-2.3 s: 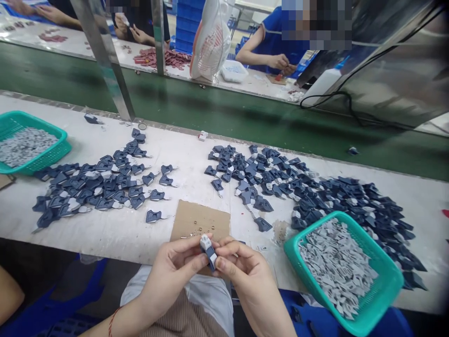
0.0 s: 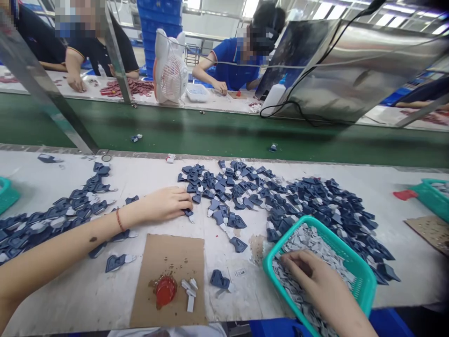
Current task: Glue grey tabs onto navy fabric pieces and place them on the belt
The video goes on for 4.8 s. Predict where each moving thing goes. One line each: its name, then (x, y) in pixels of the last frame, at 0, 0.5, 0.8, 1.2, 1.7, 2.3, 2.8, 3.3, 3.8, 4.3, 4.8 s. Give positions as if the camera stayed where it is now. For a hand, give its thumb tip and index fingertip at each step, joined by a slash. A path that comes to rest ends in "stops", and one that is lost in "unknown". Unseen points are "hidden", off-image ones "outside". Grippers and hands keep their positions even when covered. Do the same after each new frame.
navy piece with grey tip: (188, 213) (174, 224) (160, 258) (148, 279) (131, 289) (130, 296) (129, 297) (131, 302) (130, 307) (140, 297) (142, 144)
small grey tab: hidden (238, 297) (243, 292) (237, 290) (210, 290) (157, 288) (158, 290) (157, 296) (153, 303) (157, 299) hidden
left hand: (186, 212)/(194, 212) (177, 234)/(171, 224) (163, 270)/(157, 255) (151, 286)/(150, 268) (133, 290)/(135, 276) (135, 298)/(136, 286) (139, 299)/(136, 288) (148, 302)/(141, 294) (156, 304)/(149, 295) (164, 303)/(170, 271) (150, 150)/(148, 147)
right hand: (283, 254)/(282, 263) (240, 294)/(240, 309) (246, 295)/(245, 291) (242, 301)/(236, 291) (215, 298)/(211, 290) (165, 291)/(155, 298) (164, 292)/(155, 296) (156, 295)/(158, 288) (150, 310)/(155, 305) (159, 304)/(167, 297) unknown

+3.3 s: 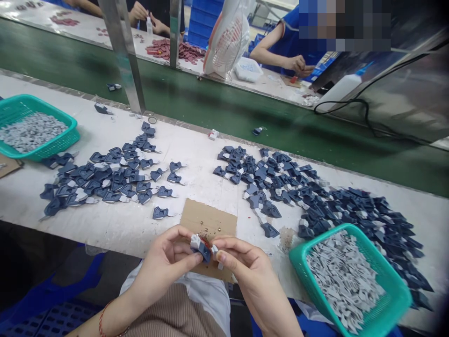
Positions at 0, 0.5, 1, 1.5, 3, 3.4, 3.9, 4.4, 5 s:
navy piece with grey tip: (201, 247) (206, 249) (214, 242) (193, 114) (89, 78) stops
navy piece with grey tip: (258, 130) (258, 130) (258, 130) (258, 130) (228, 160) (207, 205) (193, 238) (195, 244) (185, 242)
small grey tab: hidden hidden hidden hidden hidden hidden (263, 277) (265, 277) (211, 251)
left hand: (205, 252)/(194, 245) (212, 256)/(202, 248) (225, 257)/(222, 234) (200, 121)/(198, 118) (221, 156)/(229, 155) (202, 194)/(205, 197) (190, 229)/(192, 227) (192, 236)/(195, 233) (185, 235)/(190, 231)
right hand: (217, 248)/(213, 245) (213, 258)/(214, 257) (224, 256)/(224, 253) unknown

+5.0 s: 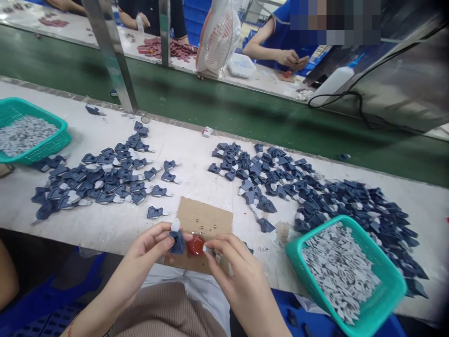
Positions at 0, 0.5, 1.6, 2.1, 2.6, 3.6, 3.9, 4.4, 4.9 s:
navy piece with grey tip: (177, 239) (178, 237) (200, 248) (218, 245) (189, 116) (178, 104) stops
navy piece with grey tip: (344, 156) (344, 156) (344, 156) (344, 156) (344, 156) (287, 134) (292, 128) (273, 163) (229, 218)
small grey tab: (206, 248) (199, 243) (207, 252) (218, 253) hidden hidden hidden hidden hidden
small grey tab: hidden hidden hidden hidden hidden hidden hidden (344, 269) (330, 265)
left hand: (178, 233)/(183, 229) (181, 237)/(183, 233) (204, 252)/(205, 244) (222, 255)/(225, 227) (195, 123)/(191, 117) (281, 140)/(281, 134) (286, 133)/(283, 130) (276, 160)/(274, 158) (253, 216)/(245, 209)
right hand: (213, 252)/(207, 251) (203, 248)/(195, 249) (209, 255)/(207, 254) (220, 256)/(223, 254) unknown

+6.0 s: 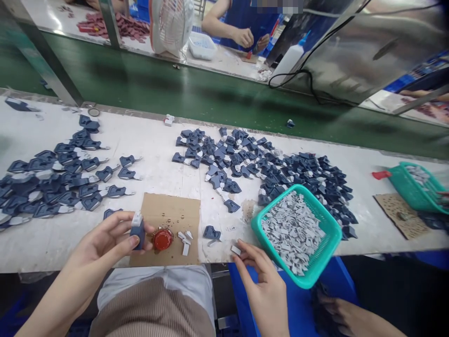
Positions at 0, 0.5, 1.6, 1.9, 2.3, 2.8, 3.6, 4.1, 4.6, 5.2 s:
navy piece with grey tip: (138, 231) (132, 235) (125, 227) (131, 231) (157, 238) (165, 243) (153, 168) (157, 79) (157, 71) (157, 71)
navy piece with grey tip: (290, 123) (290, 123) (290, 123) (290, 123) (290, 123) (290, 123) (290, 123) (290, 123) (290, 123) (236, 70)
small grey tab: (236, 250) (225, 244) (159, 235) (162, 237) (167, 238) (168, 252) hidden hidden hidden hidden
left hand: (141, 230)/(141, 220) (135, 230)/(137, 222) (137, 227)/(135, 225) (141, 232)/(137, 228) (161, 241)/(153, 238) (164, 247)/(169, 231) (160, 179)/(160, 166) (149, 98)/(144, 95) (197, 102)/(194, 97) (206, 104)/(204, 97)
right hand: (236, 255)/(235, 244) (228, 249)/(225, 244) (166, 238)/(155, 244) (167, 238)/(161, 239) (166, 239)/(166, 234) (163, 250)/(173, 246) (277, 239)/(272, 231) (281, 209)/(274, 211) (280, 209)/(275, 211) (277, 212)/(270, 218)

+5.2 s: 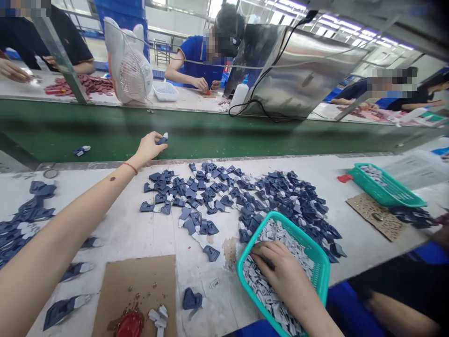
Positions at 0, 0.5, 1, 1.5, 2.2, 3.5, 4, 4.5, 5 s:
navy piece with grey tip: (162, 139) (68, 252) outside outside outside outside outside (34, 302) (94, 152)
small grey tab: hidden (252, 246) (136, 321) outside outside outside outside hidden hidden
left hand: (168, 146)/(165, 139) (137, 215)/(143, 202) (61, 331)/(64, 306) outside/(51, 324) outside outside outside (88, 267)/(90, 267) (110, 151)/(107, 149)
right hand: (253, 251)/(249, 258) (253, 254)/(252, 246) (144, 323)/(139, 320) (115, 336)/outside (113, 336)/outside outside outside (254, 246)/(252, 246) (250, 247)/(251, 248)

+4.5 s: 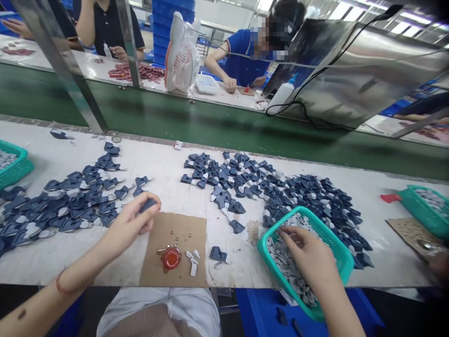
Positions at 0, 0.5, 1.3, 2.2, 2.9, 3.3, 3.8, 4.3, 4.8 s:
navy piece with grey tip: (147, 206) (156, 128) (155, 121) (155, 121) (155, 121) hidden hidden hidden hidden
navy piece with grey tip: (186, 179) (186, 179) (188, 180) (158, 219) (149, 257) (150, 258) (152, 256) (169, 259) (175, 262)
small grey tab: hidden hidden hidden (271, 249) (170, 256) (166, 255) (166, 255) (177, 256) (175, 266)
left hand: (162, 203)/(158, 206) (164, 130)/(161, 129) (192, 180)/(194, 179) (164, 219)/(162, 210) (146, 260)/(146, 254) (147, 262)/(146, 257) (149, 261)/(148, 255) (166, 265)/(163, 258) (176, 269)/(174, 259)

